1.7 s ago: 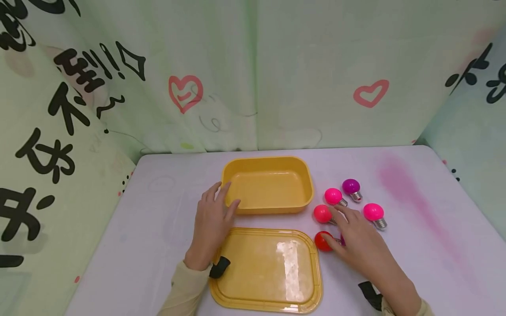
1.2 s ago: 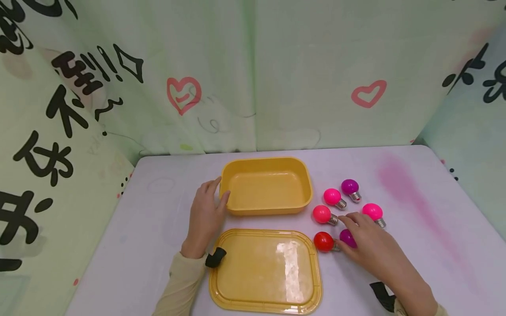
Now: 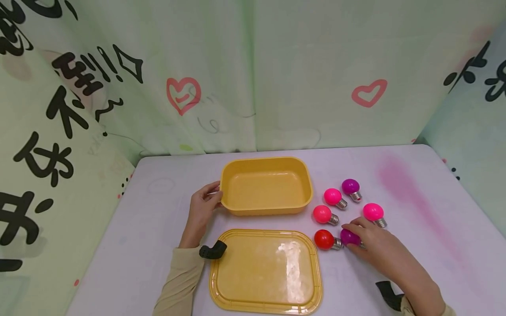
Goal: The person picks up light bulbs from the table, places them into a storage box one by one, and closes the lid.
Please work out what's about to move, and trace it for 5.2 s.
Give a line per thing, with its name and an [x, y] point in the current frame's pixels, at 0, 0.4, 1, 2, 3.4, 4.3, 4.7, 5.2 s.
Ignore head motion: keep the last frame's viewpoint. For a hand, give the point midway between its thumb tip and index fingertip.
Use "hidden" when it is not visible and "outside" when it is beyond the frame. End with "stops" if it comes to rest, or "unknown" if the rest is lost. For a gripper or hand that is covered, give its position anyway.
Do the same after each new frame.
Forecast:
purple light bulb: [351, 237] [350, 232] [340, 216] [308, 187] [288, 180] [286, 181] [286, 181] [291, 179]
right hand: [348, 241] [348, 237] [339, 217] [309, 188] [290, 179] stops

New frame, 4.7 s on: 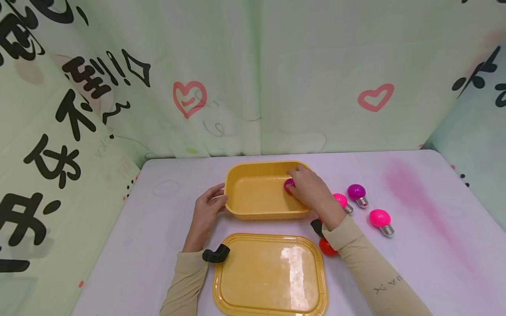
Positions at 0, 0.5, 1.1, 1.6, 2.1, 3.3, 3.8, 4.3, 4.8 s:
coral pink light bulb: [326, 221] [326, 221] [326, 221] [326, 221] [326, 221] [330, 222] [329, 215] [328, 208] [323, 200]
right hand: [294, 179] [296, 183] [307, 197] [318, 207] [327, 216] [331, 223] [331, 216] [330, 209] [326, 200]

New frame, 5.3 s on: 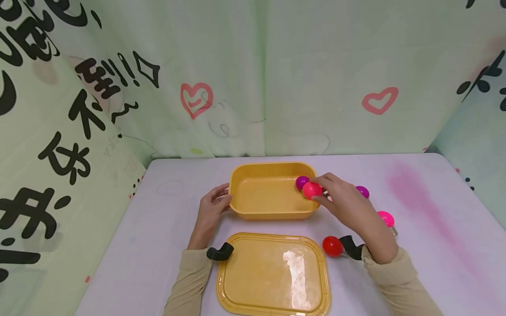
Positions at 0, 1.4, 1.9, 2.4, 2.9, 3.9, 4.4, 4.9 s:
coral pink light bulb: [313, 190] [296, 192] [293, 195] stops
right hand: [318, 193] [300, 192] [298, 194] [298, 194] [299, 193] [308, 206] [316, 217] [324, 232]

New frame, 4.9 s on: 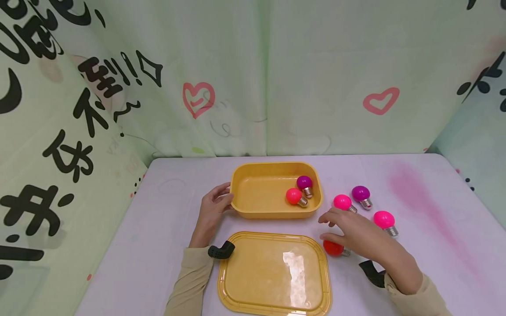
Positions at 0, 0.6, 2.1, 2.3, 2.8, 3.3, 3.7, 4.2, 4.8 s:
red light bulb: [335, 248] [334, 245] [327, 233] [322, 227] [306, 211] [295, 199] [293, 196] [291, 196] [288, 196]
right hand: [325, 231] [335, 245] [329, 236] [325, 229] [310, 212] [300, 200] [298, 196] [296, 197] [294, 197]

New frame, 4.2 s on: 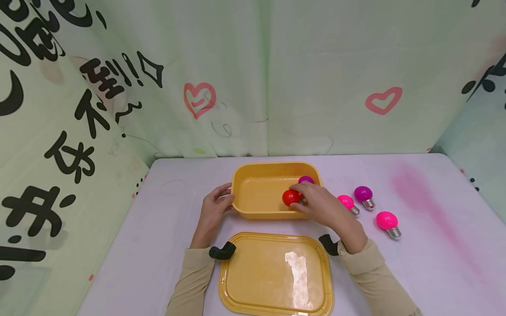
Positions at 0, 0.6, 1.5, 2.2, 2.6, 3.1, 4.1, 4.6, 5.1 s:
red light bulb: [293, 197] [290, 198] [287, 198] [282, 207] stops
hot pink light bulb: [347, 203] [347, 203] [347, 203] [347, 203] [347, 203] [347, 203] [346, 203] [345, 200] [337, 190]
right hand: [298, 198] [295, 198] [292, 198] [304, 198] [320, 198] [335, 200] [347, 203] [346, 199] [339, 191]

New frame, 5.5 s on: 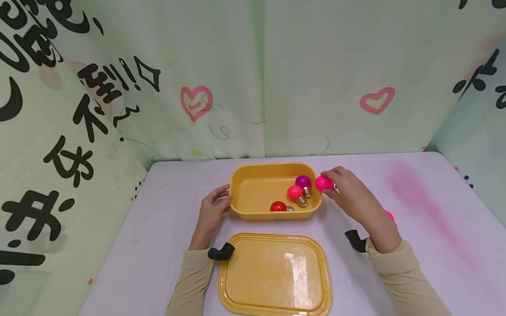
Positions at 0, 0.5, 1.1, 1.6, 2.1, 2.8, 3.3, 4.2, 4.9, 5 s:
hot pink light bulb: [325, 183] [312, 184] [298, 192] [290, 192] [282, 193] [277, 192] stops
right hand: [328, 186] [317, 185] [302, 190] [293, 192] [286, 193] [283, 191] [289, 191] [319, 185] [343, 187] [346, 187]

